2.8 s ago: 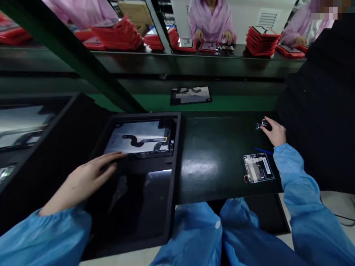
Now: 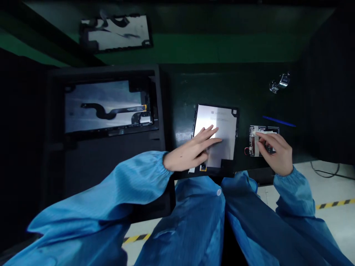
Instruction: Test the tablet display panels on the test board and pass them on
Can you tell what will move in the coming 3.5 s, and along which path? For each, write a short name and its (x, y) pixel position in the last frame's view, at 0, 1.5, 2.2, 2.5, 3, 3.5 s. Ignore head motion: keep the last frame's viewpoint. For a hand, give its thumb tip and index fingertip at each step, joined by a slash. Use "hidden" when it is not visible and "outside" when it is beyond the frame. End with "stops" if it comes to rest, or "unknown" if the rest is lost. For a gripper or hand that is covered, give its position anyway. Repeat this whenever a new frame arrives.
test circuit board with tape: (264, 140) (259, 151) stops
left hand: (207, 149)/(222, 133) (237, 150)/(234, 152) (240, 150)/(236, 153) stops
right hand: (261, 141)/(255, 132) (246, 157)/(246, 146) (246, 156)/(245, 145) (246, 156)/(245, 146) (246, 156)/(245, 145) (246, 156)/(242, 150)

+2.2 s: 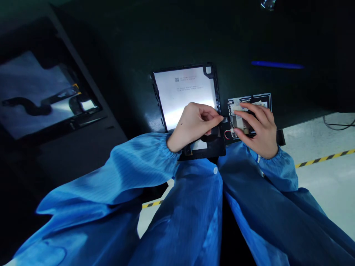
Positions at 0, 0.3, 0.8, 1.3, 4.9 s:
tablet display panel with flex cable: (189, 111) (188, 111) (188, 110) (188, 110) (183, 92)
left hand: (224, 120)/(220, 124) (223, 119)/(220, 125) (223, 120)/(220, 126) (223, 120)/(222, 125) (125, 74)/(167, 82)
right hand: (236, 126)/(232, 112) (235, 126)/(232, 113) (235, 126)/(232, 113) (235, 126)/(230, 119) (230, 127)/(224, 108)

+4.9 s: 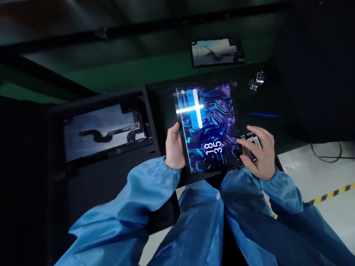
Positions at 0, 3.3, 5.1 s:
tablet display panel with flex cable: (209, 129) (218, 146) (219, 134)
left hand: (182, 121)/(199, 124) (190, 135)/(195, 128) unknown
right hand: (239, 151)/(235, 139) (231, 95)/(222, 93) (271, 83)/(253, 98)

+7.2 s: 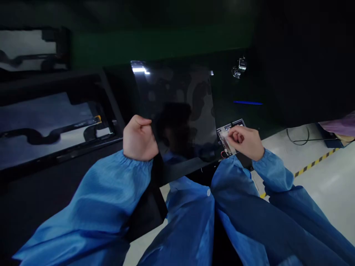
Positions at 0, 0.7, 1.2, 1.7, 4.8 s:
tablet display panel with flex cable: (177, 118) (172, 113) outside (171, 16) (48, 33)
tablet display panel with flex cable: (53, 133) (53, 133) (53, 133) (53, 133) (181, 120)
test circuit board with tape: (233, 137) (232, 138) (233, 139) (235, 139) (229, 121)
left hand: (152, 119)/(167, 105) (147, 114)/(161, 104) (154, 29)/(169, 6) (178, 34)/(181, 26) (168, 129)/(183, 125)
right hand: (230, 135)/(230, 136) (230, 134)/(232, 134) (241, 127)/(239, 134) (251, 82)/(250, 74) (226, 124)/(225, 112)

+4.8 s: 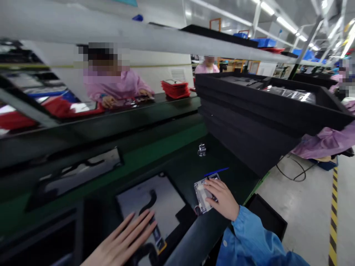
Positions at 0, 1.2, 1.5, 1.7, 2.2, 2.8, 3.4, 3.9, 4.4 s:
tablet display panel with flex cable: (155, 218) (143, 210) (144, 208) (148, 206) (155, 201) stops
left hand: (140, 238)/(159, 222) (162, 210)/(161, 200) (167, 215)/(173, 206) (177, 198)/(174, 207) (185, 199)/(183, 206) (185, 198)/(184, 205) (185, 199)/(184, 205) stops

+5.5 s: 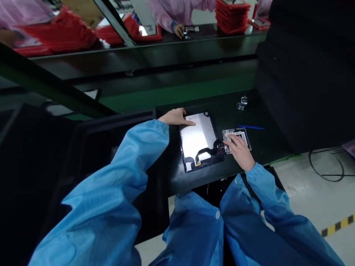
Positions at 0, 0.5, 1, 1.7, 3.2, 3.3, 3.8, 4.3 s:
tablet display panel with flex cable: (200, 141) (200, 136) (213, 121) (193, 125) (193, 122) (193, 122) (195, 120) (199, 123)
left hand: (196, 125)/(187, 116) (197, 110)/(196, 107) (211, 68)/(207, 83) (171, 121)/(190, 125) (167, 118)/(194, 125) (166, 118)/(195, 125) (172, 124)/(193, 123) (172, 125)/(192, 124)
right hand: (233, 145)/(223, 141) (213, 172)/(208, 162) (219, 151)/(215, 146) (200, 162)/(196, 160) (220, 111)/(212, 102) (217, 116)/(210, 101) (209, 124)/(214, 101) (215, 91)/(215, 92)

